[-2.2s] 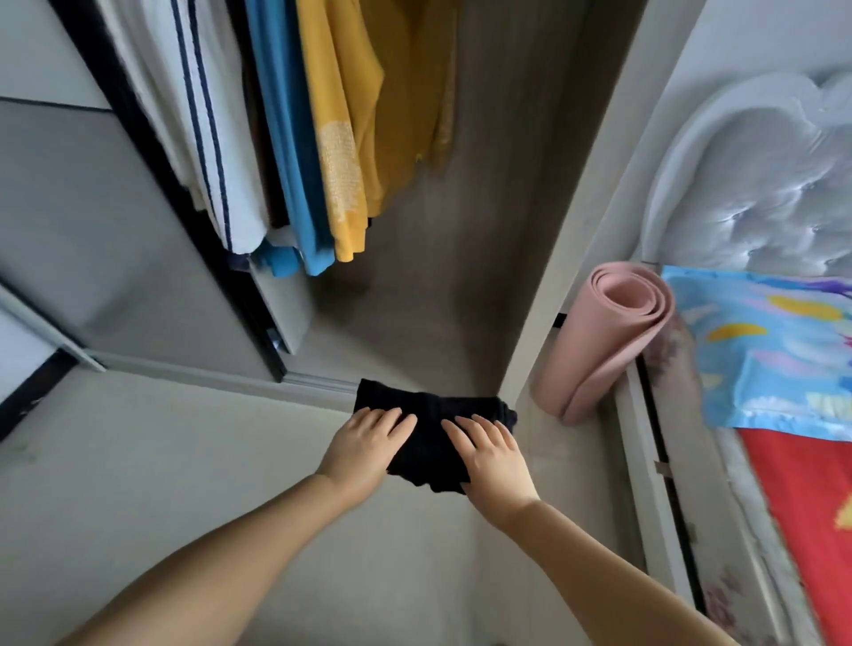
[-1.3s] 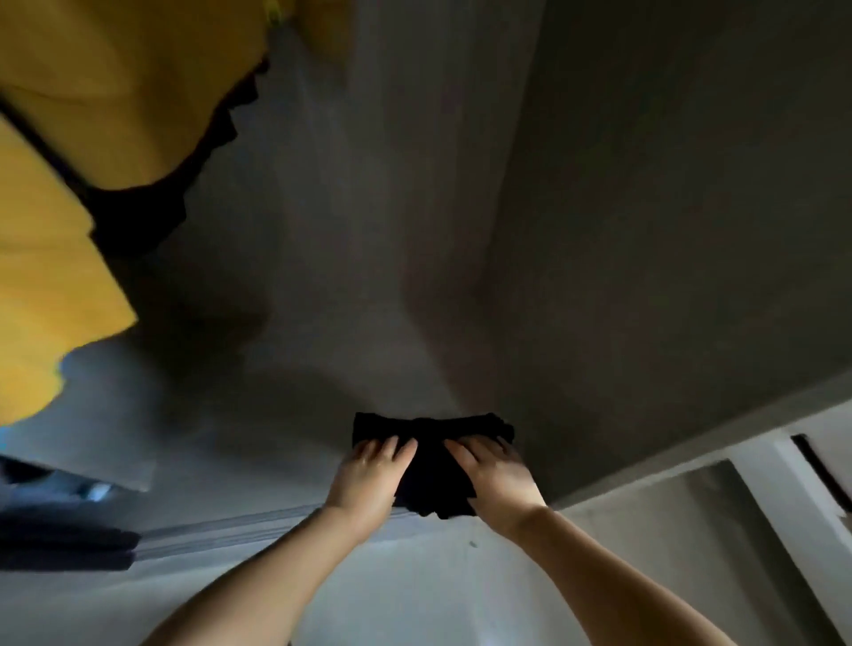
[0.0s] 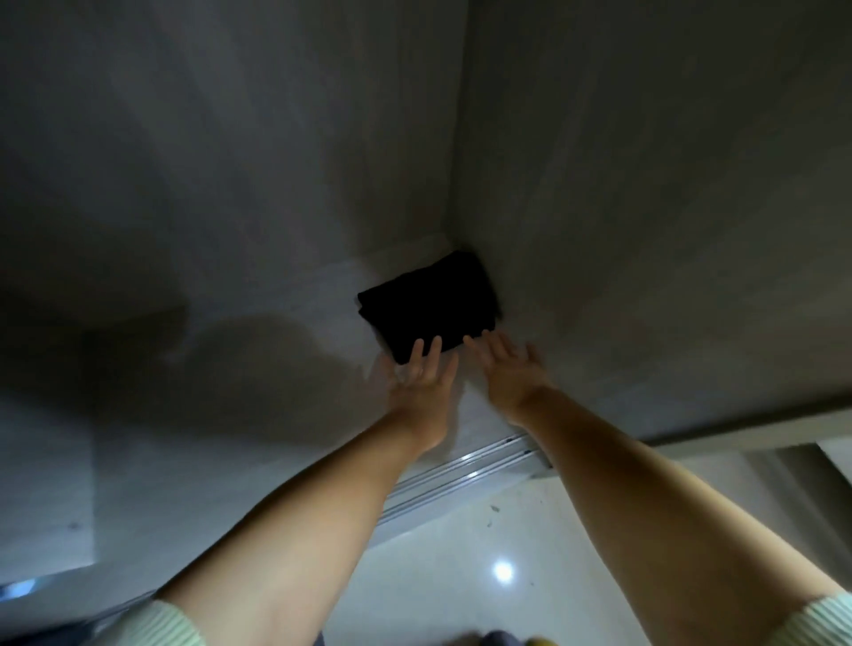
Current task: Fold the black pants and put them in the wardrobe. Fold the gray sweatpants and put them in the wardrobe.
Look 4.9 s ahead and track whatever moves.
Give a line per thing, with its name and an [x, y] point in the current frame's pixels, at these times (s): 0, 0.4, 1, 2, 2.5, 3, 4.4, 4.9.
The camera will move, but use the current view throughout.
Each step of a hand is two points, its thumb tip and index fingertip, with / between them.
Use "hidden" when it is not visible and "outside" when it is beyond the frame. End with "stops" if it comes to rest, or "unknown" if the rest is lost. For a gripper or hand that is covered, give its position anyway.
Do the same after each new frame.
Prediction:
left hand: [433, 401]/[449, 347] [457, 375]/[478, 245] unknown
right hand: [497, 378]/[472, 330] [600, 376]/[555, 243] unknown

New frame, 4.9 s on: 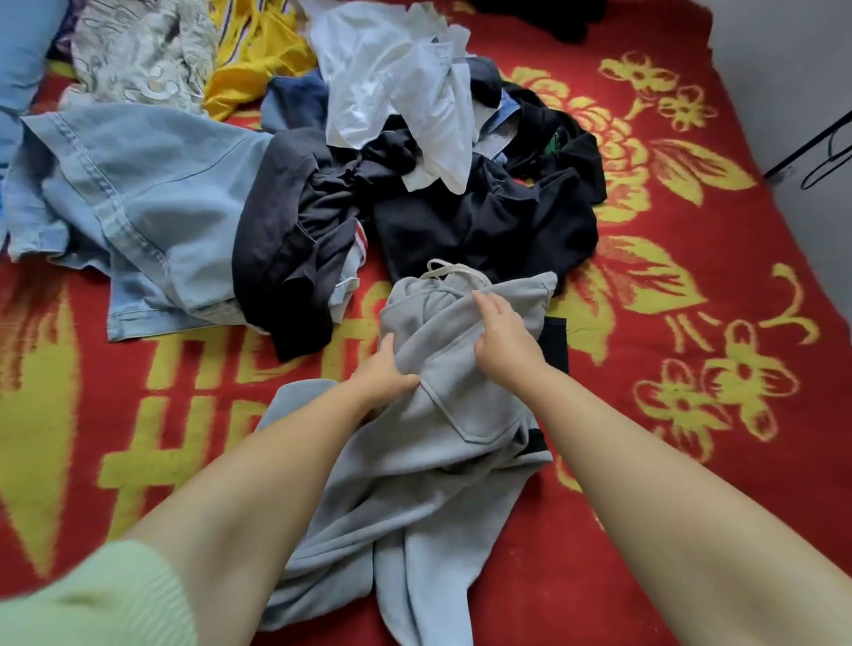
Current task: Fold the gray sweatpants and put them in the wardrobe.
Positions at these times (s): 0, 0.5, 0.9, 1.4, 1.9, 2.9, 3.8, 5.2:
gray sweatpants: [419, 453] [484, 476] [475, 470] [633, 485] [639, 437] [610, 473] [628, 470] [556, 439]
left hand: [417, 378]/[400, 334] [501, 445]/[497, 443] [439, 376]/[419, 364] [714, 400]/[716, 366] [499, 442]/[486, 414] [405, 517]/[401, 468] [432, 491]/[370, 414] [167, 393]/[169, 400]
right hand: [487, 330]/[476, 288] [562, 374]/[585, 341] [567, 429]/[570, 401] [818, 501]/[837, 448] [628, 460]/[612, 454] [489, 452]/[518, 450] [436, 441]/[415, 449] [495, 354]/[478, 330]

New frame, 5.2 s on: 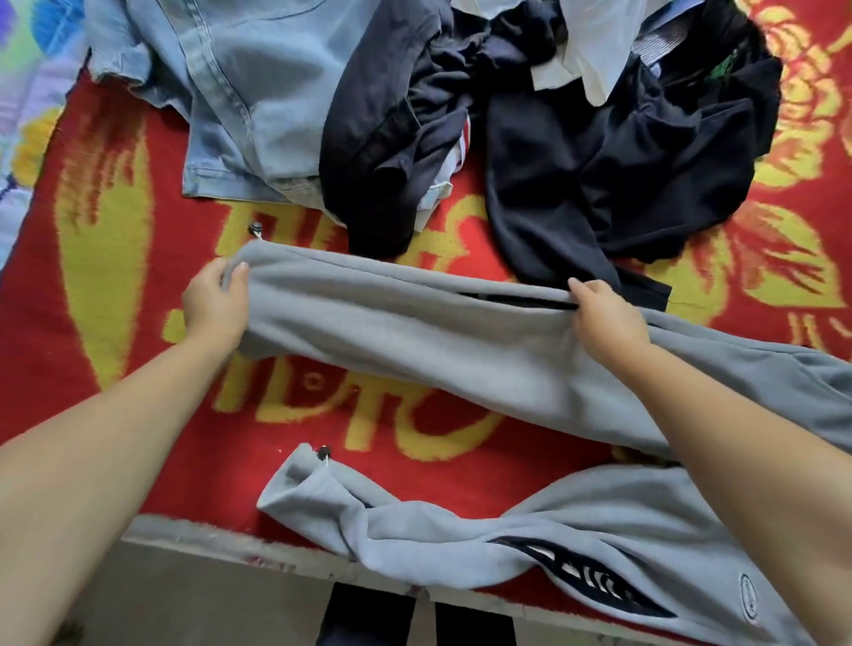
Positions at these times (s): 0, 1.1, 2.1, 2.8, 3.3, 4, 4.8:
gray sweatpants: [626, 413] [621, 453] [560, 456] [525, 434] [537, 445] [568, 530] [584, 496]
left hand: [237, 264]/[237, 272] [275, 530]/[282, 524] [271, 454]/[233, 425] [295, 326]/[309, 273] [271, 267]/[296, 246] [263, 569]/[281, 510] [722, 482]/[690, 457]
right hand: [585, 307]/[570, 276] [554, 571]/[554, 550] [600, 475]/[581, 443] [570, 343]/[566, 308] [622, 324]/[623, 307] [592, 615]/[571, 558] [821, 438]/[775, 389]

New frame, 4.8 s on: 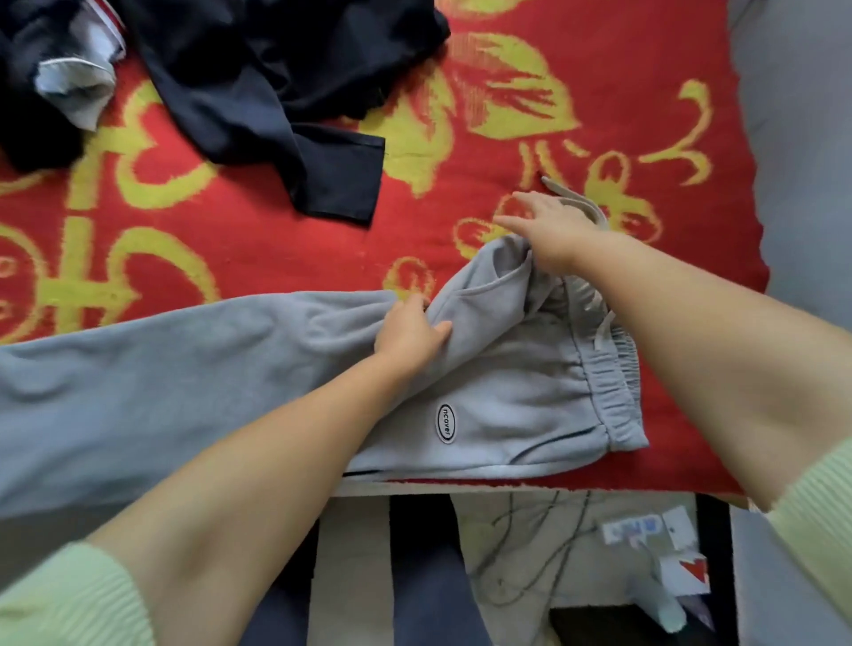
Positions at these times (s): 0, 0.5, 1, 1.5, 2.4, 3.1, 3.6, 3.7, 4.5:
gray sweatpants: [313, 366] [333, 403] [344, 400] [316, 390] [244, 410] [127, 425] [104, 420] [29, 424] outside
left hand: [444, 321]/[425, 307] [508, 467]/[514, 447] [510, 441]/[508, 392] [408, 422]/[391, 385] [344, 406]/[324, 375] [49, 423]/[72, 409] [106, 404]/[131, 389] [19, 402]/[78, 389] [44, 472]/outside
right hand: [542, 257]/[501, 221] [632, 423]/[618, 407] [599, 366]/[608, 366] [642, 347]/[638, 341] [454, 383]/[459, 366] [253, 364]/[255, 353] [171, 394]/[177, 400] [72, 408]/[69, 415] outside

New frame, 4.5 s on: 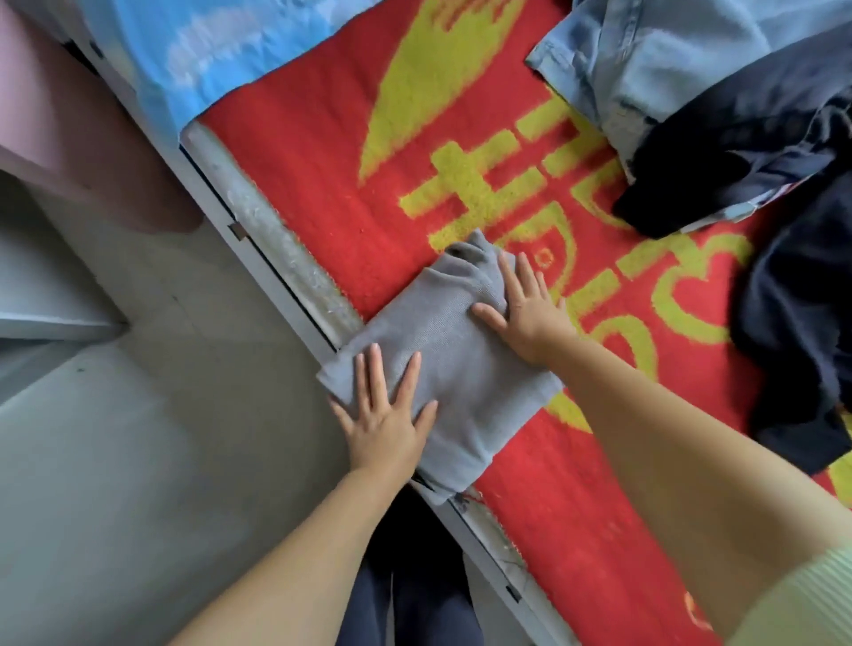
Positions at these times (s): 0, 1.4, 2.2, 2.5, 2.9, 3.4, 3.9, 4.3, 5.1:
gray sweatpants: [446, 362] [557, 366] [573, 373] [557, 373] [579, 370] [564, 344] [460, 301] outside outside
left hand: [434, 413]/[414, 358] [495, 261]/[488, 289] [496, 349]/[470, 313] [550, 335]/[555, 291] [542, 402]/[545, 331] [486, 403]/[525, 367] [375, 364]/[425, 300] outside outside
right hand: [470, 308]/[493, 256] [679, 324]/[653, 316] [667, 385]/[707, 373] [585, 327]/[602, 293] [585, 426]/[614, 359] [576, 412]/[567, 367] [517, 354]/[471, 283] outside outside

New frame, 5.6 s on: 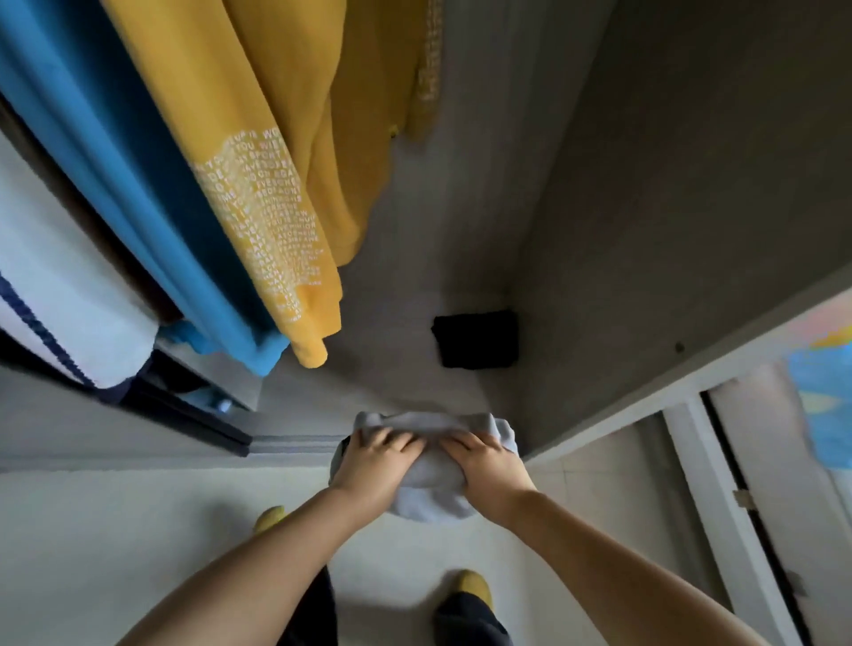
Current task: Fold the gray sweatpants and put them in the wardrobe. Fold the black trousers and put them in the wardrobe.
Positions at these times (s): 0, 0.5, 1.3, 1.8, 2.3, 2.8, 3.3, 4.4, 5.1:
gray sweatpants: [429, 459] [359, 405] [330, 361] [305, 357] [303, 353] [303, 353] hidden hidden hidden
left hand: [380, 520]/[406, 473] [337, 380]/[365, 364] [301, 385]/[320, 369] [288, 390]/[300, 358] [403, 416]/[418, 395] [456, 487]/[468, 476] outside outside outside
right hand: [460, 468]/[437, 434] [379, 396]/[374, 373] [333, 390]/[327, 369] [315, 392]/[316, 365] [425, 437]/[436, 429] [484, 526]/[493, 533] outside unknown

